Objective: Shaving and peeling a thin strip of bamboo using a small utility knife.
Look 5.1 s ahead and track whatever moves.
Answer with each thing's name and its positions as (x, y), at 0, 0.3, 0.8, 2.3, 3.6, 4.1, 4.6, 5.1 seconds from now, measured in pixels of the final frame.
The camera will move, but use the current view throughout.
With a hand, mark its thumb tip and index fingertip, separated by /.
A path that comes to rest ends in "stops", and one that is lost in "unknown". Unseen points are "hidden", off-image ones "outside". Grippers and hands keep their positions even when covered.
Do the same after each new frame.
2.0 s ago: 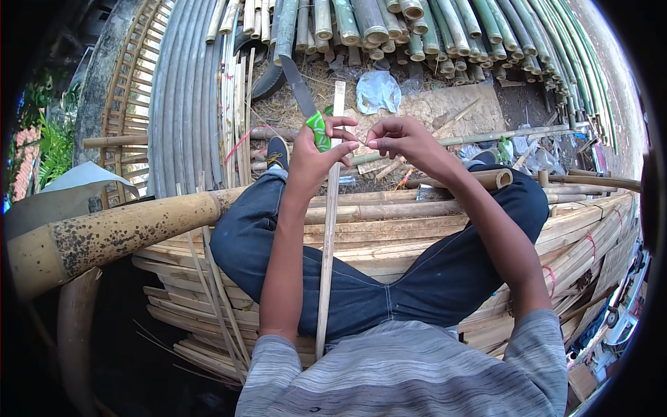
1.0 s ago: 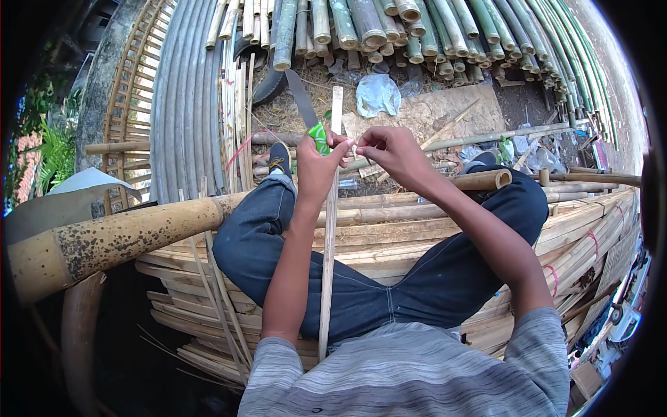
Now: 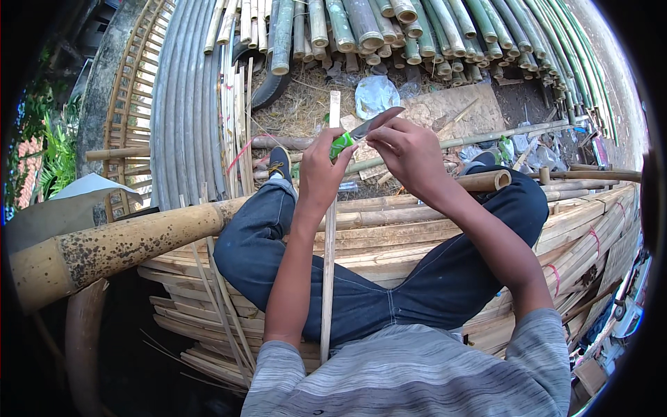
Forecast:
green-handled knife: (355, 134) (361, 139) (365, 144) (367, 135) (363, 132) (368, 126) (370, 128) (376, 133)
left hand: (354, 147)/(342, 134) (356, 150)/(346, 137) (361, 153)/(352, 139) (370, 159)/(370, 159) (365, 153)/(368, 152) (370, 150)/(371, 150) (367, 146)/(362, 134) (367, 148)/(361, 131)
right hand: (374, 143)/(375, 139) (380, 144)/(381, 139) (380, 145)/(385, 139) (391, 114)/(387, 109) (370, 142)/(368, 134) (376, 134)/(374, 130) (392, 124)/(380, 113) (389, 129)/(387, 125)

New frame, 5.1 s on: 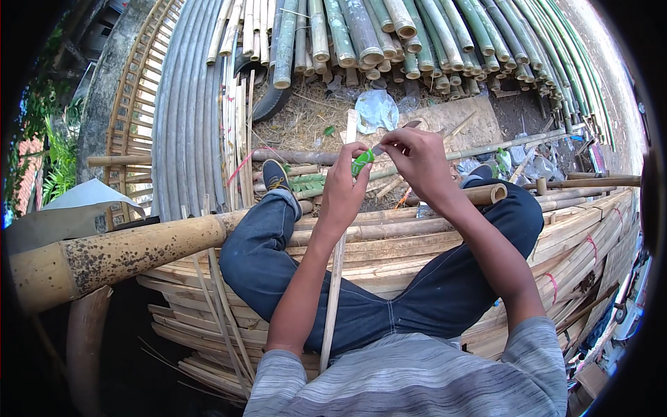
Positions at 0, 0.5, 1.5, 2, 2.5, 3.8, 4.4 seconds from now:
left hand: (368, 165)/(362, 148) (368, 164)/(364, 149) (367, 163)/(361, 149) (367, 162)/(361, 148) (368, 163)/(363, 150) (366, 165)/(356, 153) (363, 179)/(350, 165)
right hand: (389, 147)/(387, 143) (383, 154)/(391, 152) (378, 157)/(387, 153) (383, 153)/(390, 151) (383, 153)/(389, 150) (378, 163)/(385, 151) (378, 175)/(380, 157)

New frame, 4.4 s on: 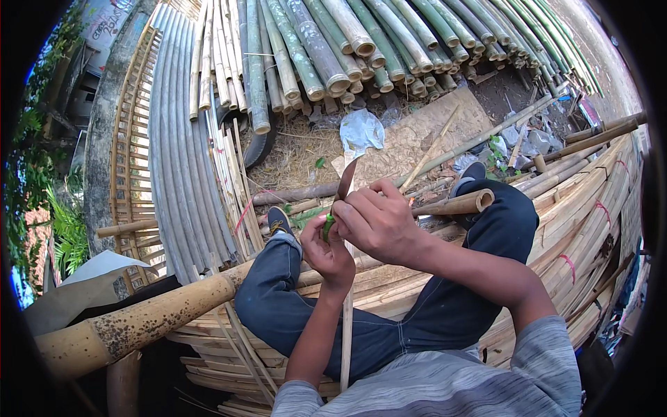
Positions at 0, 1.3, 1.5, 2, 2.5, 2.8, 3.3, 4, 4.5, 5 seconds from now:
green-handled knife: (337, 202) (346, 201) (346, 205) (345, 212) (346, 233) (349, 232) (348, 238) (346, 230) (346, 223) (372, 241)
left hand: (336, 227)/(320, 217) (345, 206)/(337, 197) (344, 209)/(337, 203) (342, 214)/(335, 210) (341, 237)/(343, 231) (342, 237)/(344, 233) (340, 243)/(343, 242) (342, 237)/(344, 234) (343, 235)/(340, 228) (370, 252)/(377, 246)
right hand: (346, 223)/(342, 207) (361, 196)/(362, 192) (359, 203)/(358, 197) (354, 213)/(353, 206) (356, 234)/(357, 227) (356, 234)/(356, 228) (358, 238)/(353, 236) (359, 231)/(353, 227) (363, 220)/(364, 211) (385, 281)/(392, 267)

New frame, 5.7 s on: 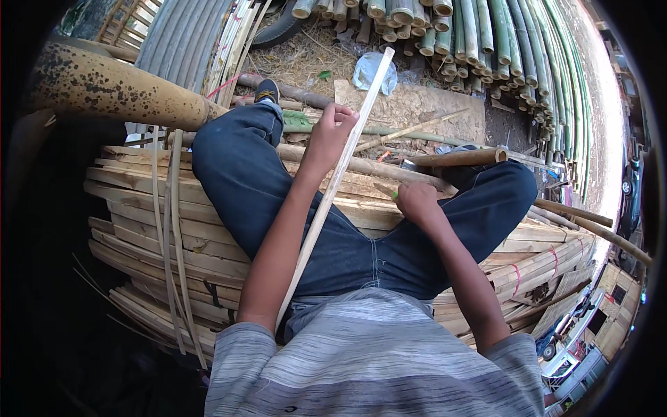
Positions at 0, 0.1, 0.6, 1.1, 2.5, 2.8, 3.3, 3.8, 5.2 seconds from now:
green-handled knife: (392, 193) (394, 195) (397, 192) (381, 192) (402, 209) (412, 202) (386, 192) (376, 195) (375, 182)
long pale bamboo strip: (336, 182) (337, 186) (341, 186) (345, 180) (344, 167) (338, 182) stops
left hand: (351, 113)/(347, 113) (355, 118)/(348, 118) (364, 131)/(351, 120) (363, 136)/(353, 121) (354, 114)/(346, 107) (400, 162)/(398, 156) (365, 161)/(373, 165) (364, 162)/(364, 169) (371, 164)/(370, 167)
right hand: (403, 194)/(406, 196) (401, 196)/(406, 198) (405, 187)/(408, 193) (386, 198)/(392, 203) (405, 208)/(411, 209) (408, 203)/(420, 203) (386, 200)/(384, 212) (374, 202)/(373, 216) (373, 188)/(370, 202)

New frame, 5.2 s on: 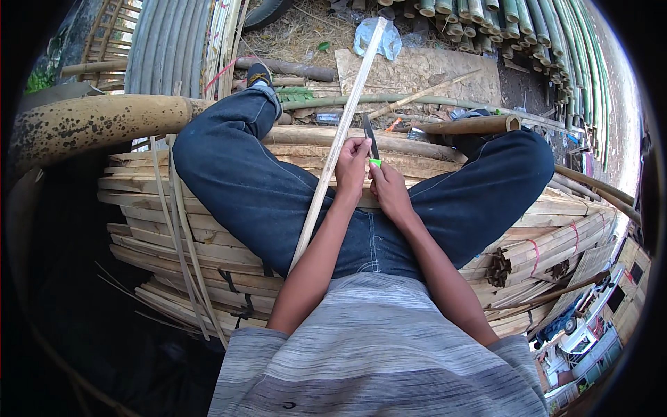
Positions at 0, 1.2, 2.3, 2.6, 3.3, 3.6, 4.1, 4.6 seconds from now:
left hand: (368, 138)/(369, 142) (360, 140)/(360, 141) (374, 145)/(374, 146) (380, 144)/(380, 148) (376, 141)/(374, 143) (385, 143)/(385, 146) (383, 142)/(387, 142) (389, 146)/(395, 146)
right hand: (372, 164)/(371, 179) (371, 166)/(371, 180) (391, 174)/(392, 161) (390, 171)/(393, 161) (408, 161)/(406, 158) (410, 159)/(410, 155) (402, 170)/(401, 165) (411, 146)/(404, 142)

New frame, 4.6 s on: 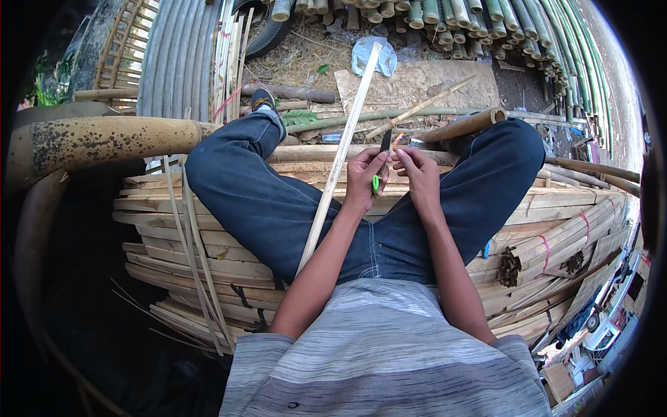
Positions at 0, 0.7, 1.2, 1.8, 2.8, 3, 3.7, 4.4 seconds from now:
right hand: (402, 151)/(397, 149) (412, 151)/(413, 151) (402, 156)/(403, 155) (403, 156)/(403, 153) (397, 160)/(398, 156) (401, 159)/(401, 155) (398, 162)/(399, 159) (390, 191)/(397, 192)

